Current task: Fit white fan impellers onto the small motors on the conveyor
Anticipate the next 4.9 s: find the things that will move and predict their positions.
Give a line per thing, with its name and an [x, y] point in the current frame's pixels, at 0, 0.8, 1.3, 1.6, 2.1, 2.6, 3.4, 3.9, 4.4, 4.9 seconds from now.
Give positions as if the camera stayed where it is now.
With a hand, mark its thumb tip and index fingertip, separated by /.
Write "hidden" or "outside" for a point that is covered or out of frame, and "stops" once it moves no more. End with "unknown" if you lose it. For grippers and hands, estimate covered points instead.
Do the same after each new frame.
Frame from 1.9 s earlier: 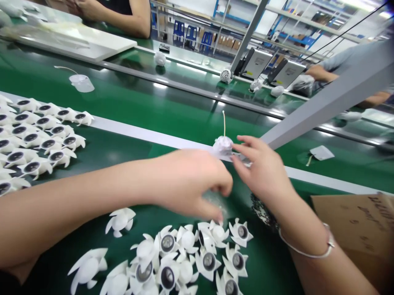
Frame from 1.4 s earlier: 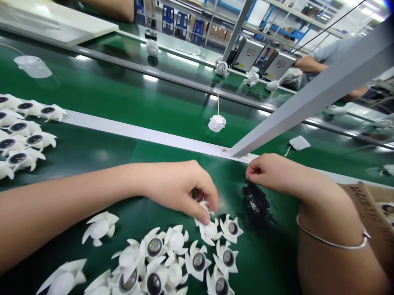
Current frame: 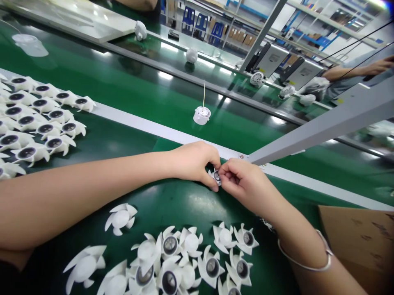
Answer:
white motor housing with wire: [361, 162] [361, 162] [267, 137] [252, 146] [204, 176] [213, 179] [219, 132] stops
white fan impeller: [191, 243] [191, 243] [191, 243] [191, 243] [191, 243] [191, 243] [200, 209] [215, 193] [216, 177] [214, 175]
left hand: [218, 190]/[219, 176] [223, 190]/[221, 177] [222, 176]/[222, 175] [232, 162]/[221, 165] [223, 178]/[223, 168] [223, 179]/[216, 169] [206, 217]/[209, 207] [210, 196]/[220, 200] [213, 189]/[214, 173] [213, 187]/[218, 167]
right hand: [221, 178]/[222, 182] [277, 168]/[274, 172] [266, 146]/[261, 135] unknown

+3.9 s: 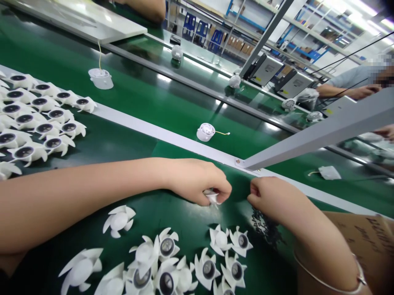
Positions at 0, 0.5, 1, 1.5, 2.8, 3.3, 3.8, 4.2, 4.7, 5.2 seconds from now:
white motor housing with wire: [329, 173] [329, 173] [329, 173] [329, 173] hidden [233, 193] [237, 175] [216, 174] [225, 162] [223, 134]
white fan impeller: [212, 197] [213, 180] [212, 178] [215, 180] [214, 181] [214, 180] [214, 178] hidden hidden hidden
white fan impeller: [167, 246] [167, 246] [167, 246] [167, 246] [167, 246] [167, 246] [167, 246] [167, 246] [167, 246] [193, 215]
left hand: [208, 199]/[217, 203] [211, 193]/[212, 177] [211, 191]/[216, 171] [213, 194]/[215, 171] [216, 198]/[221, 172] [210, 194]/[223, 171] [214, 198]/[228, 164] [220, 178]/[220, 165] [219, 214]/[196, 195] [198, 218]/[196, 195]
right hand: [257, 195]/[260, 201] [227, 183]/[226, 187] [218, 182]/[218, 184] [249, 191]/[242, 193] unknown

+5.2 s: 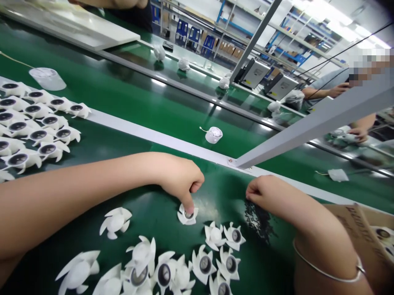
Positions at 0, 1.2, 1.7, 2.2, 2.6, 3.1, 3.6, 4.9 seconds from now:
white motor housing with wire: [338, 175] [338, 175] [338, 175] [338, 175] [300, 156] [292, 155] hidden [196, 176]
white fan impeller: [188, 213] [204, 193] [206, 194] [208, 192] [208, 193] [208, 192] [208, 191] hidden
left hand: [193, 216]/[190, 194] [201, 200]/[204, 191] [202, 200]/[208, 190] [203, 199]/[209, 188] [204, 199]/[209, 189] [204, 199]/[208, 188] [204, 199]/[209, 188] [207, 186]/[212, 169]
right hand: [256, 194]/[257, 206] [212, 194]/[211, 197] [238, 199]/[233, 203] [285, 163]/[283, 161] [276, 159]/[274, 160] unknown

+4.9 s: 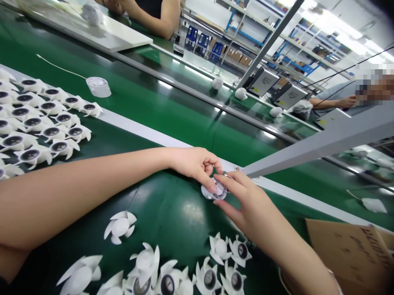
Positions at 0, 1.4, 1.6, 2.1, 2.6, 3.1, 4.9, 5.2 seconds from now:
white motor housing with wire: [214, 188] [130, 87] stops
white motor housing with wire: [374, 205] [374, 205] [374, 205] [374, 205] [374, 205] [374, 205] [374, 205] [331, 201]
white fan impeller: [220, 248] [217, 241] [214, 220] [210, 183] [229, 182] [231, 186] [234, 195] [234, 195]
pile of white fan impellers: [169, 277] [165, 285] [174, 244] [170, 226] stops
left hand: [216, 195]/[221, 177] outside/[158, 247] outside/[187, 219] [222, 193]/[226, 182] [240, 188]/[241, 180] [232, 196]/[241, 186] [229, 202]/[238, 192] [231, 203]/[251, 185]
right hand: [220, 199]/[211, 185] outside/[210, 243] [174, 292]/[191, 203] [275, 217]/[269, 219] unknown

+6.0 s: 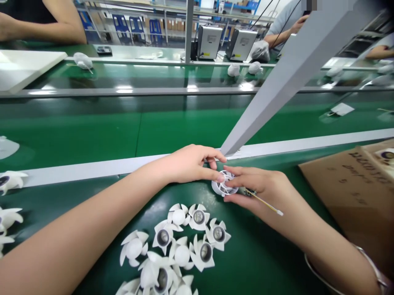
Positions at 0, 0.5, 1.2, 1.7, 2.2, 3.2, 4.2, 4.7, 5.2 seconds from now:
white motor housing with wire: [225, 182] outside stops
white motor housing with wire: [342, 109] [342, 109] [342, 109] [342, 109] [342, 109] [342, 109] [342, 109] [312, 105] [220, 187]
white fan impeller: [218, 234] [218, 234] [217, 232] [220, 181] [228, 174] [219, 184] [217, 185] [215, 186] hidden
left hand: [225, 181]/[227, 164] [215, 127]/[203, 132] [216, 189]/[201, 186] [219, 175]/[209, 175] [231, 189]/[237, 166] [212, 189]/[220, 181] [210, 188]/[219, 181] [216, 192]/[220, 175] [219, 171]/[210, 168]
right hand: [228, 194]/[222, 187] [232, 181]/[222, 149] [226, 252]/[218, 227] [230, 194]/[220, 196] [236, 180]/[229, 169] [230, 186]/[237, 168] [284, 121]/[282, 113] [291, 110]/[316, 104] [226, 195]/[224, 188]

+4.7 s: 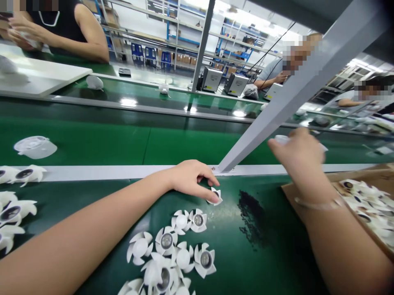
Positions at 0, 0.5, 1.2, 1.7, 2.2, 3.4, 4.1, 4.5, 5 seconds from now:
white motor housing with wire: [284, 141] [220, 195] [210, 196] [184, 149] [130, 147] stops
white motor housing with wire: [320, 151] [320, 151] [320, 151] [320, 151] [320, 151] [320, 151] [279, 173] [257, 185] [218, 205]
white fan impeller: [198, 220] [198, 220] [198, 220] [198, 220] [215, 217] [222, 207] [220, 210] [218, 209] hidden
left hand: [216, 199]/[219, 187] [220, 181]/[212, 180] [226, 199]/[218, 184] [210, 171]/[197, 162] [226, 217]/[215, 203] [221, 216]/[223, 206] [218, 219]/[221, 205] [227, 207]/[228, 184] [219, 209]/[221, 192]
right hand: [273, 142]/[290, 139] [224, 203]/[223, 196] [224, 207]/[217, 199] [252, 215]/[257, 227] [238, 231]/[234, 232] [229, 214]/[227, 221] unknown

